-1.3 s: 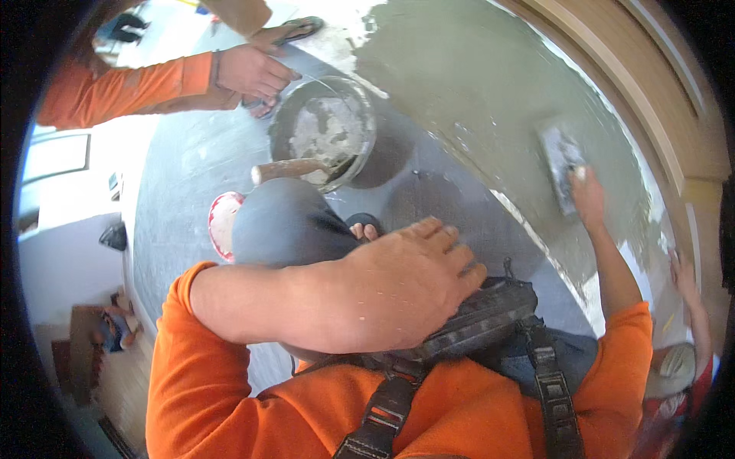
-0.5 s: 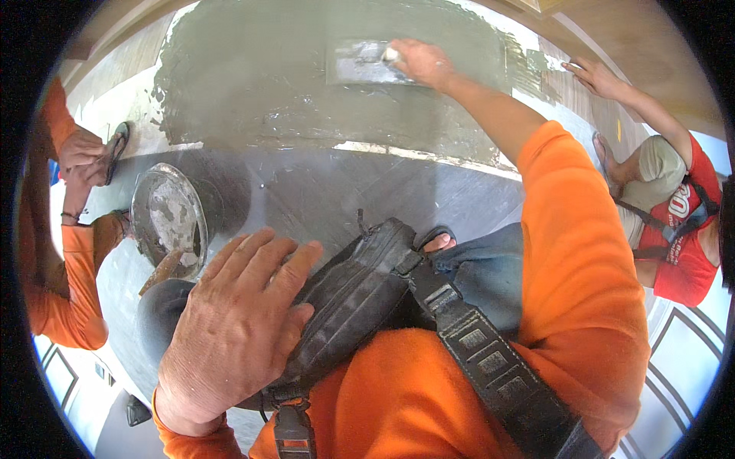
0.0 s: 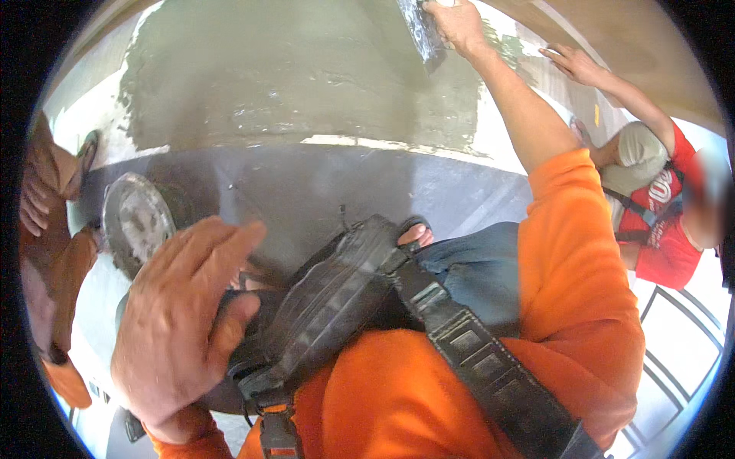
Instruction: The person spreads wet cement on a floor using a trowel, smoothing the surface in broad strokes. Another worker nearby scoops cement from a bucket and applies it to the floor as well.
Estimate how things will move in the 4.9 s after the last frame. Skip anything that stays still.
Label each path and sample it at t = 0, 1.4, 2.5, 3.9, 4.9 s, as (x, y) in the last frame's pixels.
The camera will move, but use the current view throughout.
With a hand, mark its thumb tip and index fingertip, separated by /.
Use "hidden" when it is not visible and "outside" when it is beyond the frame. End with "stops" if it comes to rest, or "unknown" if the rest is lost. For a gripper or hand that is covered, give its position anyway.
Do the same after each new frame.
rectangular steel finishing trowel: (421, 28) (404, 56) (330, 68) (359, 72) (330, 75)
small white pail with red rim: hidden (171, 309) (170, 338) stops
left hand: (248, 305)/(243, 230) (119, 311)/(153, 281) (261, 263)/(245, 246) (232, 343)/(205, 300) (246, 301)/(222, 268)
right hand: (427, 3)/(425, 10) (406, 38)/(410, 49) (350, 84)/(353, 61) (366, 84)/(374, 79) (346, 84)/(349, 65)

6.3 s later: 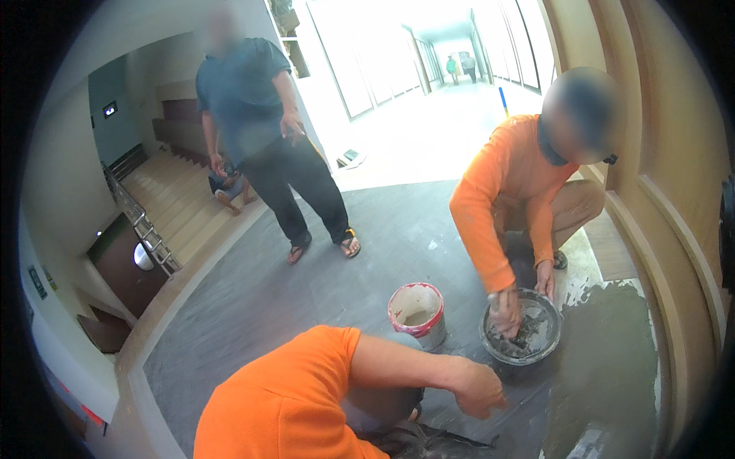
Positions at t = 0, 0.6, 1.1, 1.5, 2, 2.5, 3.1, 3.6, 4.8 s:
rectangular steel finishing trowel: (588, 444) outside outside (563, 452) outside outside outside outside (547, 458)
left hand: (479, 416)/(494, 403) (475, 419)/(495, 405) (471, 402)/(498, 391) (474, 395)/(498, 382) (471, 394)/(498, 382) (474, 390)/(501, 378) (463, 389)/(497, 378) stops

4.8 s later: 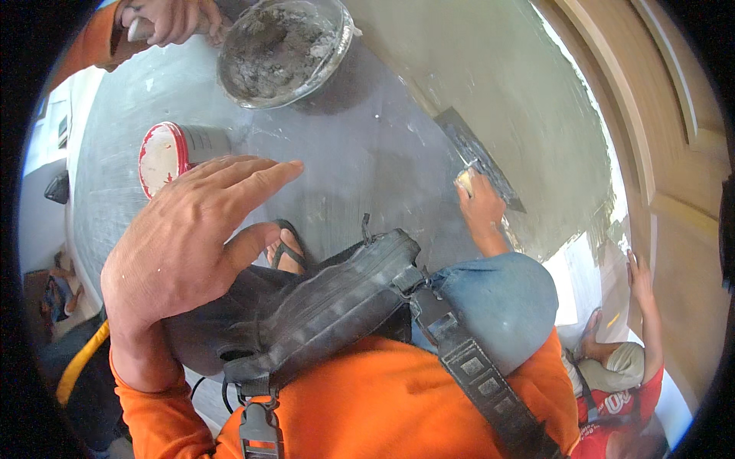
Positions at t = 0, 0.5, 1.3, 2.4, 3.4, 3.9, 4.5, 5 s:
rectangular steel finishing trowel: (478, 160) (474, 151) (481, 91) (457, 135) (405, 62) (396, 67) (448, 55) (423, 90)
left hand: (264, 231)/(281, 164) (95, 288)/(98, 260) (211, 239)/(209, 167) (216, 241)/(215, 167) (203, 249)/(193, 180) (197, 251)/(191, 183) (204, 265)/(196, 194) (207, 262)/(202, 190)
right hand: (457, 186)/(470, 169) (456, 169)/(468, 158) (455, 109)/(471, 104) (435, 167)/(448, 156) (379, 80)/(390, 76) (371, 75)/(375, 74) (423, 71)/(437, 69) (395, 105)/(407, 97)

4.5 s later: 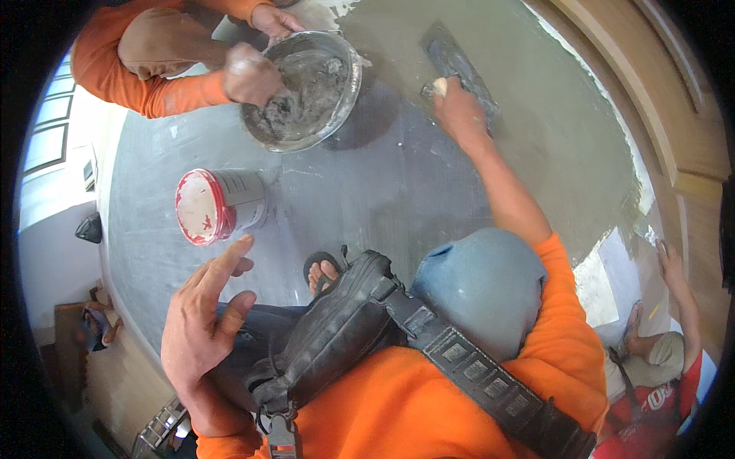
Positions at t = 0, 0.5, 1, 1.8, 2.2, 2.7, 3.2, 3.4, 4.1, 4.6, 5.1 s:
rectangular steel finishing trowel: (457, 73) (439, 112) (456, 81) (542, 205) (520, 207) (501, 179) (462, 135) (451, 125) (439, 87) (461, 67) (573, 77)
left hand: (255, 301)/(241, 240) (257, 298)/(247, 236) (254, 295)/(254, 244) (378, 234)/(388, 215) (344, 249)/(356, 204) (331, 267)/(341, 219) (318, 277)/(327, 225) (314, 284)/(331, 226) (310, 297)/(322, 236) (295, 297)/(310, 235) (397, 302)/(465, 272)
right hand: (436, 94)/(449, 89) (416, 130)/(426, 121) (435, 99)/(441, 94) (525, 237)/(535, 224) (507, 240)/(517, 223) (484, 210)/(495, 196) (443, 166)/(453, 153) (429, 152)/(439, 139) (417, 114)/(427, 104) (431, 85)/(442, 80) (549, 87)/(555, 85)

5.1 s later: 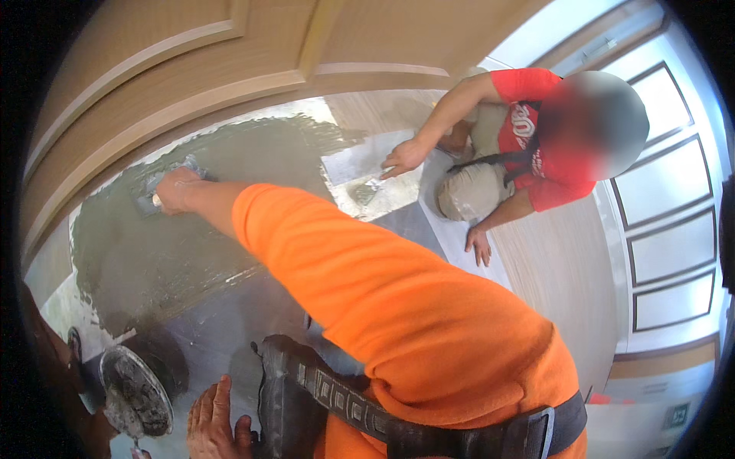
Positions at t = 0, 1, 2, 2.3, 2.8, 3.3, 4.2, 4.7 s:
rectangular steel finishing trowel: (170, 184) (212, 165) (216, 195) (220, 194) (178, 168) (203, 185) (127, 267) (152, 244)
left hand: (241, 421)/(223, 377) (265, 408)/(232, 382) (239, 457)/(205, 429) (246, 457)/(208, 428) (251, 429)/(220, 403) (238, 442)/(205, 418) outside/(223, 443) outside/(209, 435)
right hand: (171, 213)/(174, 202) (218, 160)/(222, 151) (217, 185)/(227, 175) (217, 188)/(225, 176) (181, 171)/(181, 153) (202, 186)/(206, 168) (118, 291)/(117, 278) (136, 254)/(140, 235)

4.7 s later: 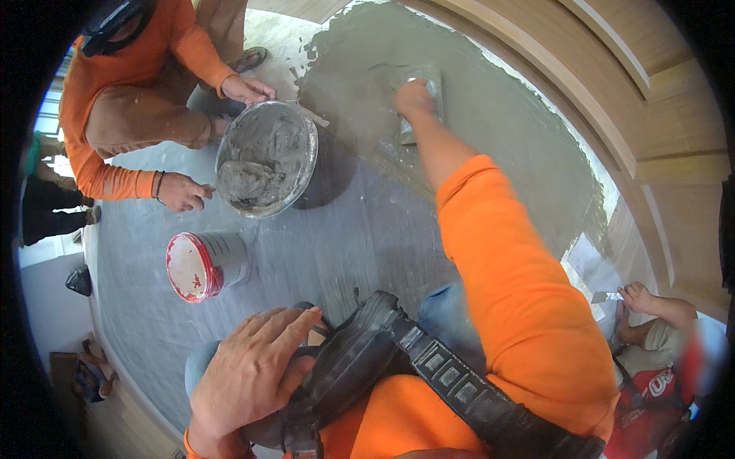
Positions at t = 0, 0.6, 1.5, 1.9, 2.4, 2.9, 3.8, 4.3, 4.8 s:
rectangular steel finishing trowel: (423, 103) (469, 130) (497, 139) (467, 156) (473, 175) (475, 143) (470, 176) (449, 122) (421, 151)
left hand: (306, 368)/(313, 312) (301, 370)/(307, 319) (306, 361)/(312, 306) (315, 352)/(326, 299) (308, 365)/(319, 309) (306, 355)/(315, 299) (304, 365)/(312, 311) (310, 367)/(313, 311) (312, 349)/(320, 298)
right hand: (403, 89)/(421, 85) (466, 119)/(478, 121) (508, 122)/(507, 138) (470, 136)/(478, 139) (484, 163)/(489, 161) (475, 130)/(487, 132) (478, 169)/(490, 169) (447, 105)/(460, 105) (424, 140)/(433, 136)

